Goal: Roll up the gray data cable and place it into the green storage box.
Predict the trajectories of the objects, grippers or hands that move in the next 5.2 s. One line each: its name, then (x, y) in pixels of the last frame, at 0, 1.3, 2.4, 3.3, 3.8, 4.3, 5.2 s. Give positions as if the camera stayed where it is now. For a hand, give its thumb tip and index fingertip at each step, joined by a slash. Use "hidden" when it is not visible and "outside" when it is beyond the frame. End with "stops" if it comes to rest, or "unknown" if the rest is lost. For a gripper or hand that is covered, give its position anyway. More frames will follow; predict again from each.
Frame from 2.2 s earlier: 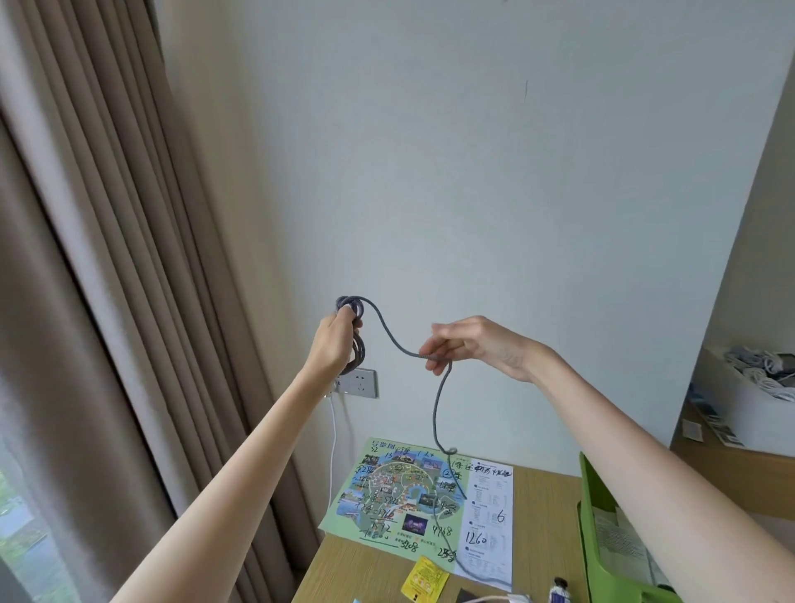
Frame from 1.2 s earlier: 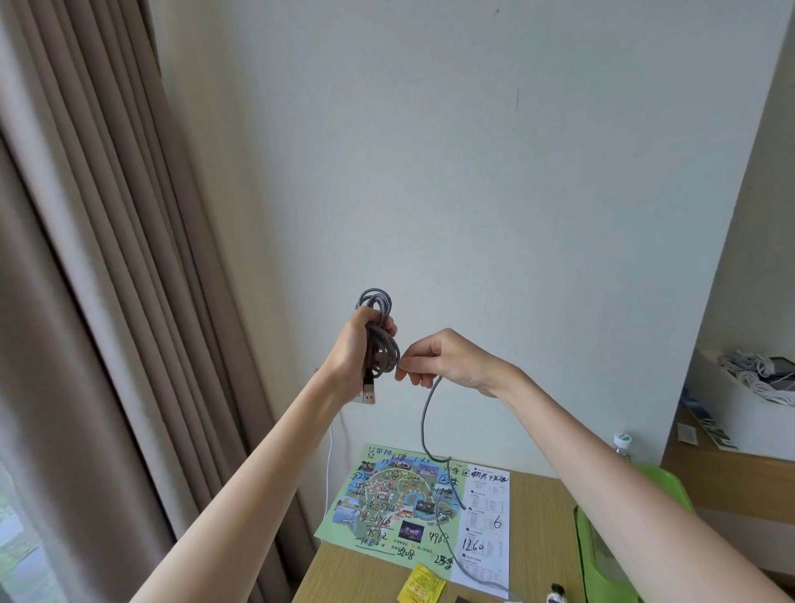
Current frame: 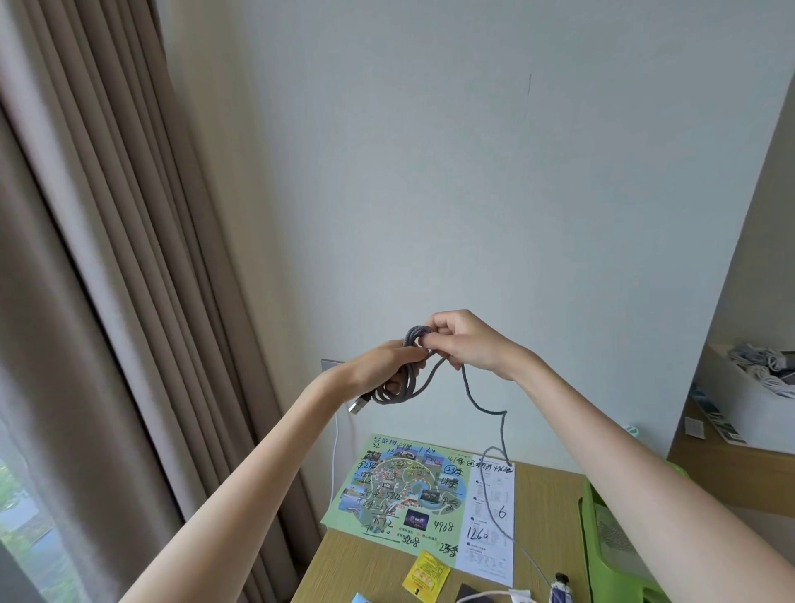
gray data cable: (404, 367) (410, 362) (409, 327) (374, 318) (414, 357) (432, 357) (402, 321)
left hand: (426, 352)/(418, 368) (415, 333)/(431, 360) (415, 310)/(429, 319) (377, 299)/(385, 312) (429, 333)/(435, 352) (443, 339)/(459, 359) (406, 298)/(422, 312)
right hand: (422, 340)/(422, 348) (433, 324)/(443, 340) (429, 323)/(431, 352) (442, 335)/(472, 355) (442, 320)/(438, 335) (447, 309)/(458, 325) (432, 332)/(448, 368)

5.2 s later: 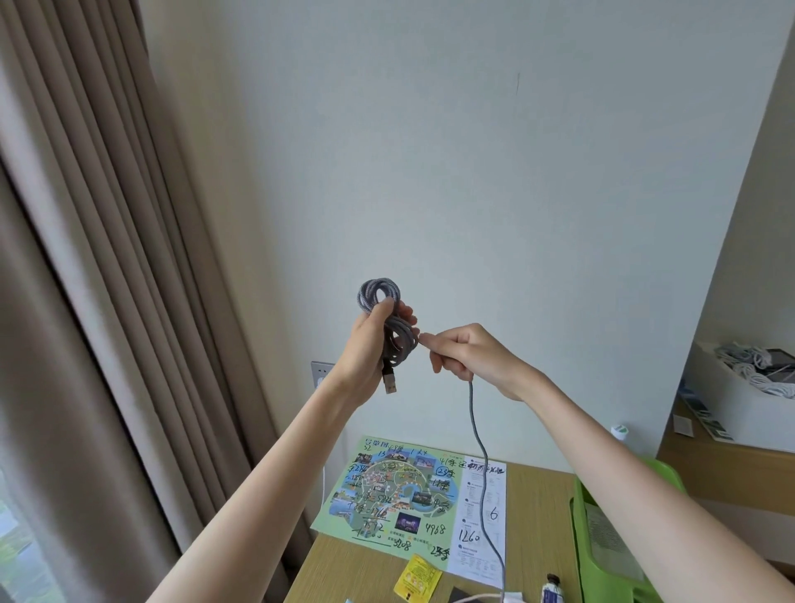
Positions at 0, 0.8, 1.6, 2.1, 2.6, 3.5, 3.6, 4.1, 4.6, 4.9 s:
gray data cable: (389, 323) (394, 349) (406, 339) (405, 324) (381, 324) (416, 368) (430, 375) (425, 355) (417, 334) (397, 327)
left hand: (393, 300)/(409, 314) (396, 315)/(405, 353) (420, 312)/(422, 340) (410, 298)/(435, 312) (380, 296)/(393, 310) (447, 336)/(423, 372) (469, 365)/(433, 382) (453, 338)/(442, 356) (440, 311)/(431, 343) (414, 298)/(415, 319)
right hand: (419, 333)/(436, 370) (434, 313)/(433, 333) (451, 308)/(451, 343) (422, 330)/(432, 365) (421, 340)/(438, 372) (432, 309)/(444, 336) (427, 311)/(439, 339) (460, 311)/(464, 342) (426, 333)/(434, 369) (427, 341)/(434, 381)

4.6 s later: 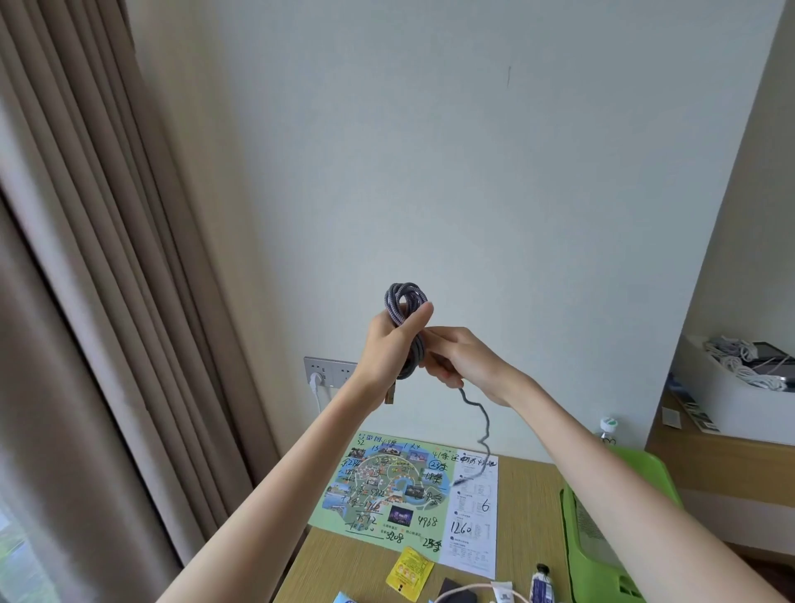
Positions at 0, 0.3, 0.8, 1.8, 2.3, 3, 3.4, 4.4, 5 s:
gray data cable: (406, 328) (386, 321) (364, 324) (421, 363) (392, 328) (379, 341) (417, 381) (430, 375) (456, 367)
left hand: (429, 305)/(420, 337) (403, 292)/(404, 313) (380, 295)/(375, 318) (451, 346)/(447, 366) (409, 294)/(419, 308) (403, 315)/(400, 335) (457, 391)/(458, 367) (431, 385)/(419, 392) (453, 377)/(443, 359)
right hand: (416, 327)/(423, 363) (416, 336)/(423, 375) (419, 360)/(438, 376) (449, 313)/(457, 342) (419, 339)/(433, 377) (435, 357)/(440, 367) (432, 364)/(430, 358) (456, 345)/(451, 344) (453, 345)/(451, 341)

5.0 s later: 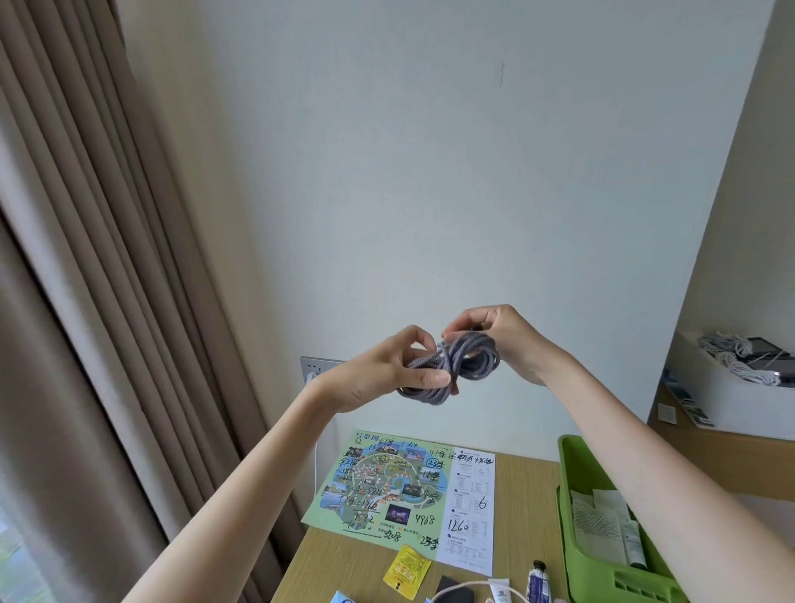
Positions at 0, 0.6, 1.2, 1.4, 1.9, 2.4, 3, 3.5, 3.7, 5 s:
gray data cable: (450, 366) (411, 323) (423, 325) (428, 321) (439, 327) (480, 383) (549, 442) (584, 479) (612, 500) (607, 566)
left hand: (446, 376)/(436, 357) (411, 322)/(418, 326) (425, 330)/(425, 313) (429, 329)/(427, 310) (441, 339)/(440, 320) (495, 403)/(469, 381) (554, 440)/(549, 445) (599, 475)/(587, 484) (624, 509)/(605, 493) (550, 507)/(556, 504)
right hand: (446, 343)/(445, 340) (448, 338)/(437, 326) (445, 328)/(437, 330) (441, 328)/(438, 334) (452, 323)/(461, 320) (487, 384)/(488, 381) (573, 455)/(556, 438) (606, 482)/(600, 479) (635, 505)/(627, 499) (609, 531)/(600, 520)

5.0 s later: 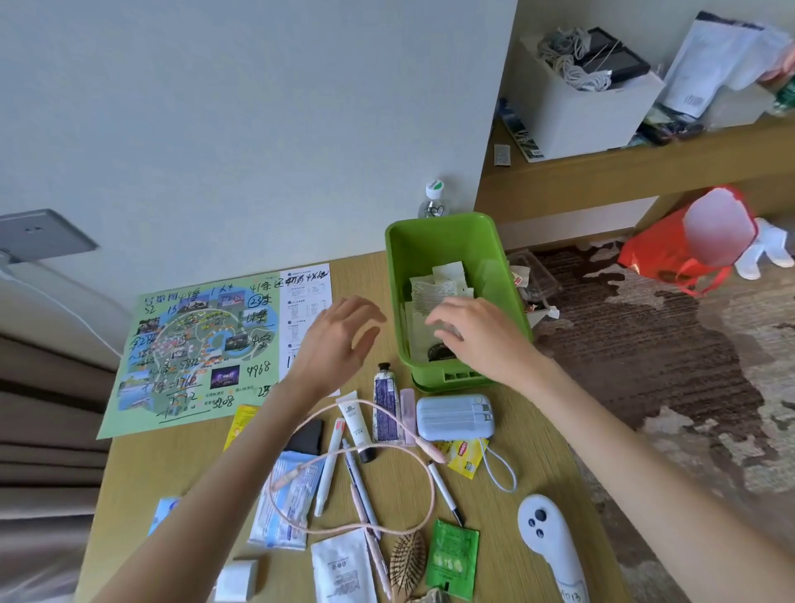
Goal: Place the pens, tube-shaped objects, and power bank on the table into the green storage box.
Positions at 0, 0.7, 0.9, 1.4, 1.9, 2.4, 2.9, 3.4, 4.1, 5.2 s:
white pen with orange label: (329, 466) (329, 466) (327, 471) (326, 462) (252, 412) (260, 502) (264, 499) (242, 441) (228, 438) (330, 286)
light blue pen: (360, 485) (360, 485) (353, 478) (357, 486) (358, 482) (339, 483) (366, 444) (361, 384) (338, 409) (469, 264)
pink pen: (371, 541) (371, 541) (371, 541) (371, 541) (371, 541) (365, 552) (350, 494) (343, 456) (335, 416) (470, 272)
white tube with black cap: (355, 425) (355, 425) (355, 425) (355, 425) (355, 425) (355, 425) (355, 425) (355, 425) (338, 407) (444, 307)
yellow sachet: (240, 425) (240, 425) (240, 425) (240, 425) (240, 425) (240, 425) (240, 425) (240, 425) (259, 437) (361, 303)
left hand: (373, 329)/(380, 322) (321, 453)/(325, 459) (337, 430)/(324, 453) (334, 425)/(321, 435) (264, 400)/(266, 418) (276, 512)/(258, 510) (275, 496)/(261, 499) (246, 445)/(241, 447) (259, 427)/(231, 435) (344, 288)/(336, 307)
right hand: (437, 332)/(428, 322) (354, 475)/(363, 473) (344, 483)/(361, 475) (365, 488)/(369, 497) (378, 483)/(383, 486) (349, 502)/(362, 505) (354, 462)/(363, 467) (356, 398)/(367, 410) (349, 422)/(357, 413) (461, 277)/(474, 280)

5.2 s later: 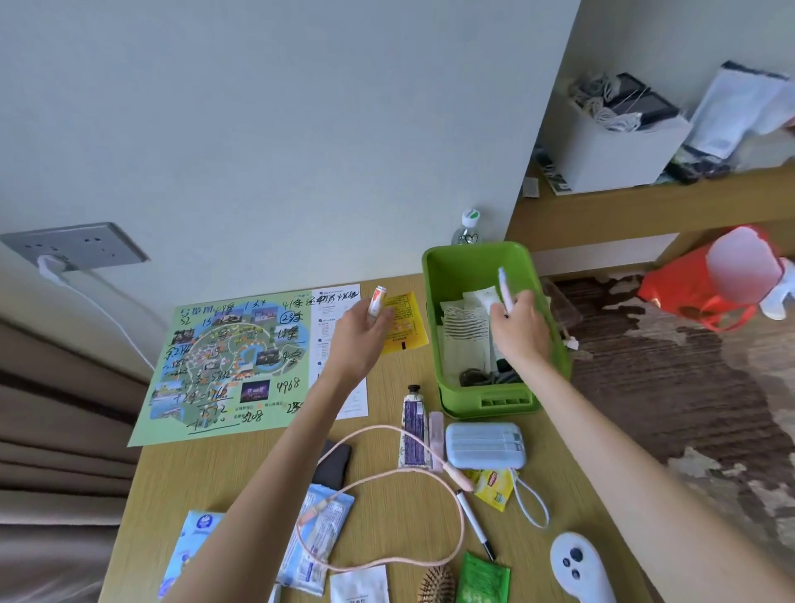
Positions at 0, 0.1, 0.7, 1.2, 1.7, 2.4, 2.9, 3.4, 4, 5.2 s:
white pen with orange label: (374, 306) (381, 301) (393, 291) hidden hidden (487, 336) stops
light blue pen: (506, 291) (488, 319) (483, 302) (507, 328) stops
pink pen: (506, 298) (505, 302) (500, 321) (497, 334) stops
white tube with black cap: (476, 332) (485, 324) (497, 336) (507, 346) stops
yellow sachet: (401, 323) (408, 317) (417, 309) (472, 330) (477, 357) (469, 348) stops
pink cable: (380, 492) (380, 492) (380, 492) (380, 492) (380, 492) (380, 492) (388, 486) (376, 506) (368, 505) (368, 505)
purple hand cream tube: (414, 431) (414, 431) (414, 431) (414, 431) (414, 431) (414, 431) (414, 431) (414, 431) (417, 415) (418, 427)
white marker with black cap: (475, 523) (475, 523) (475, 523) (475, 523) (475, 523) (475, 523) hidden hidden (461, 514) hidden
left hand: (388, 308)/(380, 327) (395, 304)/(386, 320) (409, 292)/(401, 310) (469, 312)/(464, 309) (486, 306)/(485, 289) (391, 462)/(395, 447) (376, 474)/(378, 468) (371, 453)/(380, 451) (423, 425)/(400, 421) (433, 443)/(416, 456)
right hand: (499, 303)/(510, 307) (491, 326)/(504, 323) (480, 310)/(488, 294) (536, 320)/(544, 282) (536, 323)/(545, 282) (481, 438)/(464, 421) (446, 477)/(440, 458) (454, 485)/(452, 482) (466, 541)/(467, 521) (490, 470)/(487, 427)

